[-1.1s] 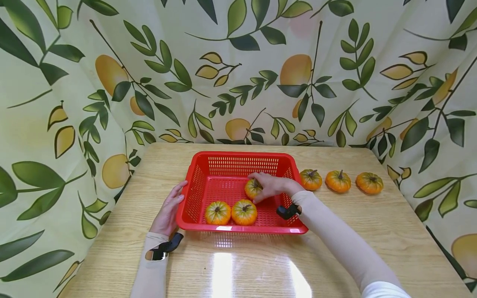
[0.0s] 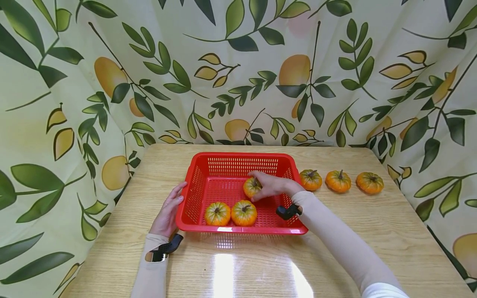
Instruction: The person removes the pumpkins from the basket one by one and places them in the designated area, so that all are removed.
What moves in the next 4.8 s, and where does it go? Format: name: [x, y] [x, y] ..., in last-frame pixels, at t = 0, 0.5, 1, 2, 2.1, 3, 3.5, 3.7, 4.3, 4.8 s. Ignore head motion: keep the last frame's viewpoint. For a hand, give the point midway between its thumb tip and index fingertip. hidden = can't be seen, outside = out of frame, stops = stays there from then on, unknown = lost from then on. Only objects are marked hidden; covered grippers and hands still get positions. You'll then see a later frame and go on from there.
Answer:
small orange pumpkin: [253, 188] [252, 189] [251, 184] [253, 180] [254, 179] [261, 174] [268, 172] [272, 171] [283, 167] [291, 165]
right hand: [252, 188] [251, 191] [248, 184] [251, 180] [251, 179] [259, 175] [266, 172] [270, 171] [282, 165] [290, 162]

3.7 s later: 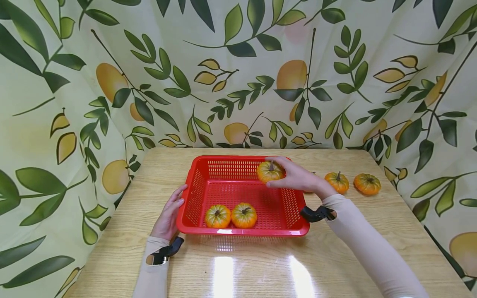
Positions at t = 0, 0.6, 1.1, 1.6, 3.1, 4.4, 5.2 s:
small orange pumpkin: [271, 173] [281, 169] [290, 167] [296, 169] [312, 176] [317, 187] [317, 193]
right hand: [269, 173] [280, 166] [289, 164] [295, 165] [312, 171] [318, 184] [318, 191]

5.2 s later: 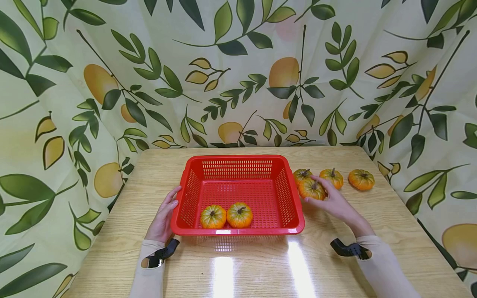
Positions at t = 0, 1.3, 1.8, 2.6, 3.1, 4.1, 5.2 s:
small orange pumpkin: [312, 190] [312, 200] [313, 202] stops
right hand: [312, 188] [313, 198] [313, 200] [313, 202] [313, 202] [321, 192] [308, 162]

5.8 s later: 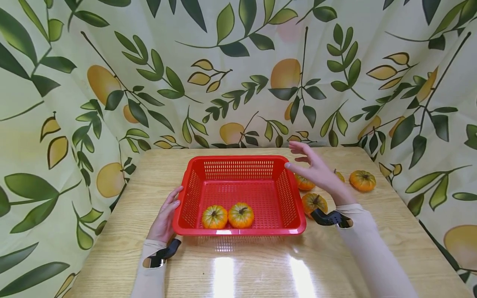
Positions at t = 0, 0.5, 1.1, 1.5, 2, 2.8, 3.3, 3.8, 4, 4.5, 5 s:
right hand: [290, 154] [271, 151] [246, 159] [235, 168] [230, 179] [232, 193] [233, 201] [234, 208] [234, 210] [236, 213] [236, 215]

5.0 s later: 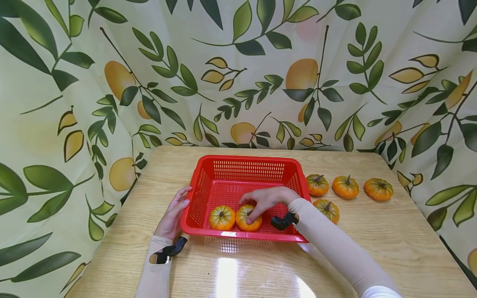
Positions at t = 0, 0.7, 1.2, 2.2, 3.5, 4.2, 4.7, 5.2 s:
small orange pumpkin: [248, 219] [249, 220] [248, 218] [246, 205] [249, 197] stops
right hand: [245, 217] [244, 218] [244, 219] [242, 202] stops

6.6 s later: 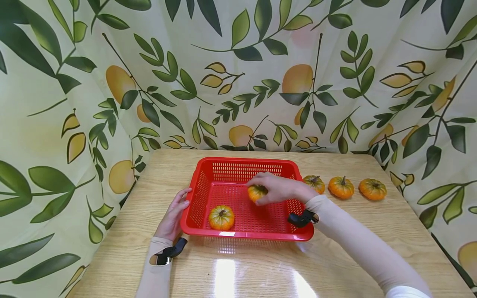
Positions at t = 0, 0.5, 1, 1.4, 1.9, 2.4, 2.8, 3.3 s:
small orange pumpkin: [259, 194] [265, 189] [273, 185] [279, 182] [289, 178] [298, 178] [306, 178] [314, 179]
right hand: [253, 197] [260, 194] [267, 190] [273, 186] [283, 181] [293, 181] [300, 181] [309, 179]

